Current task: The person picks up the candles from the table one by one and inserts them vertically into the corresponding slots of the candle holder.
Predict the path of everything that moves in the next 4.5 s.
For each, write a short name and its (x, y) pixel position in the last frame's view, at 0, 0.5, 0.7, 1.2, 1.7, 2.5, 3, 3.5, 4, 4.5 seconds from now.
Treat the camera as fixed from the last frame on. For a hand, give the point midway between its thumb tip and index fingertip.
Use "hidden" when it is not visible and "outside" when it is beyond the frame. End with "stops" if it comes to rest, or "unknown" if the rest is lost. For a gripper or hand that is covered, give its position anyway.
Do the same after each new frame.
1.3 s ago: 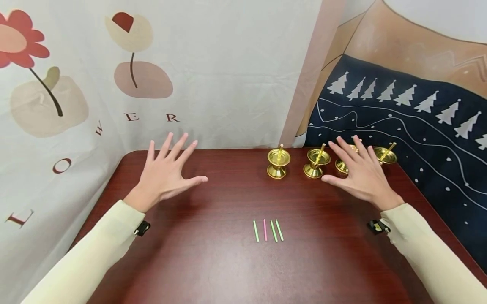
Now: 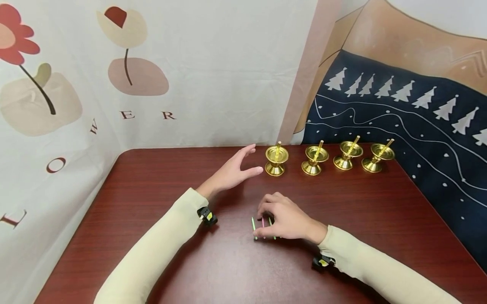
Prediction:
gold candle holder: (276, 160) (276, 160) (277, 159) (276, 159) (268, 161) (252, 170) (248, 175) (246, 179) (245, 183) (245, 184)
thin green candle: (254, 228) (251, 225) (245, 229) (244, 229) (245, 231) (245, 226) (250, 205) (251, 173) (248, 156) (246, 157)
left hand: (252, 156) (264, 157) (266, 155) (271, 153) (262, 155) (245, 165) (241, 170) (239, 175) (238, 179) (237, 180)
right hand: (250, 228) (245, 233) (245, 234) (244, 235) (244, 233) (245, 226) (247, 208) (245, 179) (240, 161) (237, 161)

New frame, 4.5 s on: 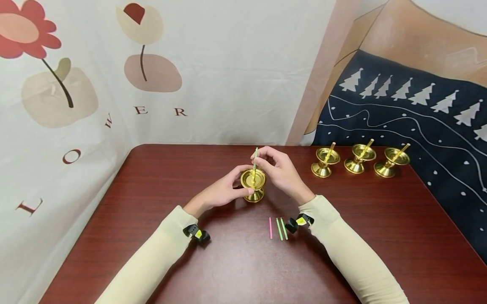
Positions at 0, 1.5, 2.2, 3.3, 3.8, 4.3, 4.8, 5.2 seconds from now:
gold candle holder: (253, 183) (254, 184) (253, 184) (225, 176) stops
gold candle holder: (326, 161) (326, 161) (326, 161) (326, 161) (322, 161) (306, 167) (286, 171) (275, 174)
thin green candle: (256, 156) (256, 158) (253, 159) (220, 151) stops
left hand: (246, 179) (245, 179) (246, 179) (216, 171) (210, 174) (246, 186) (261, 177) (260, 172)
right hand: (246, 160) (247, 163) (251, 165) (323, 157) (317, 160) (302, 166) (284, 172) (272, 174)

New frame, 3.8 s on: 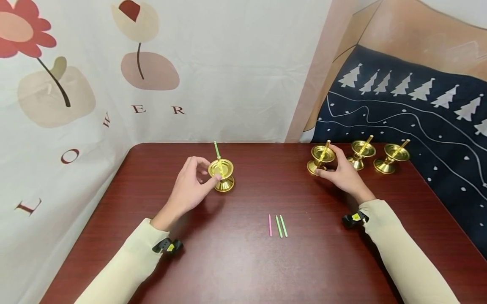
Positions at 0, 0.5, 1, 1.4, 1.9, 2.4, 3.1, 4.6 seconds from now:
gold candle holder: (321, 159) (305, 165) (285, 169) (274, 172) (267, 173) (266, 173) (263, 173) (262, 173)
thin pink candle: (270, 225) (270, 225) (270, 225) (270, 225) (270, 225) (270, 225) (267, 223) (267, 193)
left hand: (208, 172) (245, 184) (260, 175) (259, 169) (261, 171) (259, 171) (256, 171) (256, 172)
right hand: (316, 157) (301, 164) (283, 170) (271, 172) (266, 176) (271, 197) (262, 229) (260, 194)

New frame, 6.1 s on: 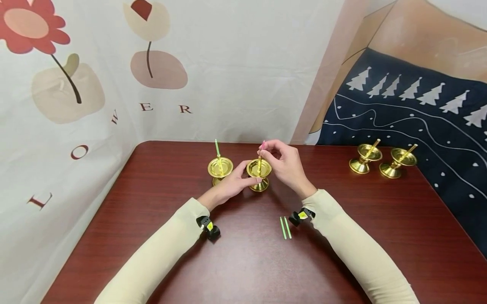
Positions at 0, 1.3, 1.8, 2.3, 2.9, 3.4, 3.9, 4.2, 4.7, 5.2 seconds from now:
gold candle holder: (366, 158) (366, 158) (366, 158) (366, 158) (366, 158) (366, 158) (360, 158) (353, 159) (339, 162) (323, 169)
left hand: (252, 171) (250, 172) (250, 171) (250, 171) (249, 169) (247, 170) (248, 186) (253, 193) (261, 196) (271, 186)
right hand: (253, 151) (277, 152) (327, 142) (354, 140) (373, 142) (361, 147) (357, 147) (351, 149) (337, 156) (320, 164)

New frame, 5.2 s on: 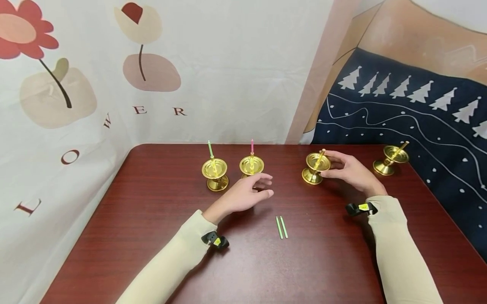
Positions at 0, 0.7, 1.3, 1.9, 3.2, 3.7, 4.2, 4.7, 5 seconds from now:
gold candle holder: (316, 167) (295, 173) stops
thin green candle: (284, 227) (284, 227) (284, 227) (287, 224) (291, 231) (295, 204) (298, 164) (306, 153) (307, 149)
left hand: (266, 186) (282, 171) (291, 167) stops
right hand: (315, 163) (296, 169) (283, 218) (286, 228) (294, 230) (296, 206) (294, 171) (299, 158) (299, 152)

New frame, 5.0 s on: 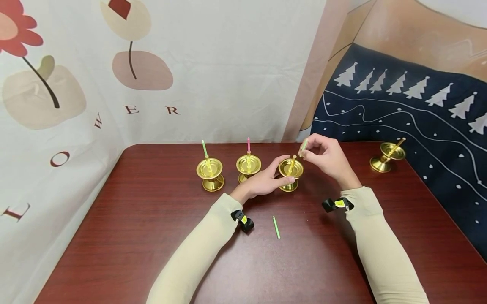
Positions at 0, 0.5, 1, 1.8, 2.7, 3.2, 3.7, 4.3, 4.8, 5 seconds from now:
gold candle holder: (388, 156) (388, 156) (388, 156) (388, 156) (388, 156) (388, 156) (388, 156) (382, 158) (353, 164) (344, 167)
thin green candle: (304, 148) (298, 148) (298, 148) (297, 149) (294, 149) (290, 146) stops
left hand: (285, 167) (285, 167) (285, 167) (285, 167) (283, 165) (279, 162) (276, 164) (276, 186) (294, 191) (301, 188)
right hand: (295, 151) (290, 151) (289, 152) (289, 153) (301, 146) (359, 138) (396, 140) (381, 150) (349, 157) (337, 160)

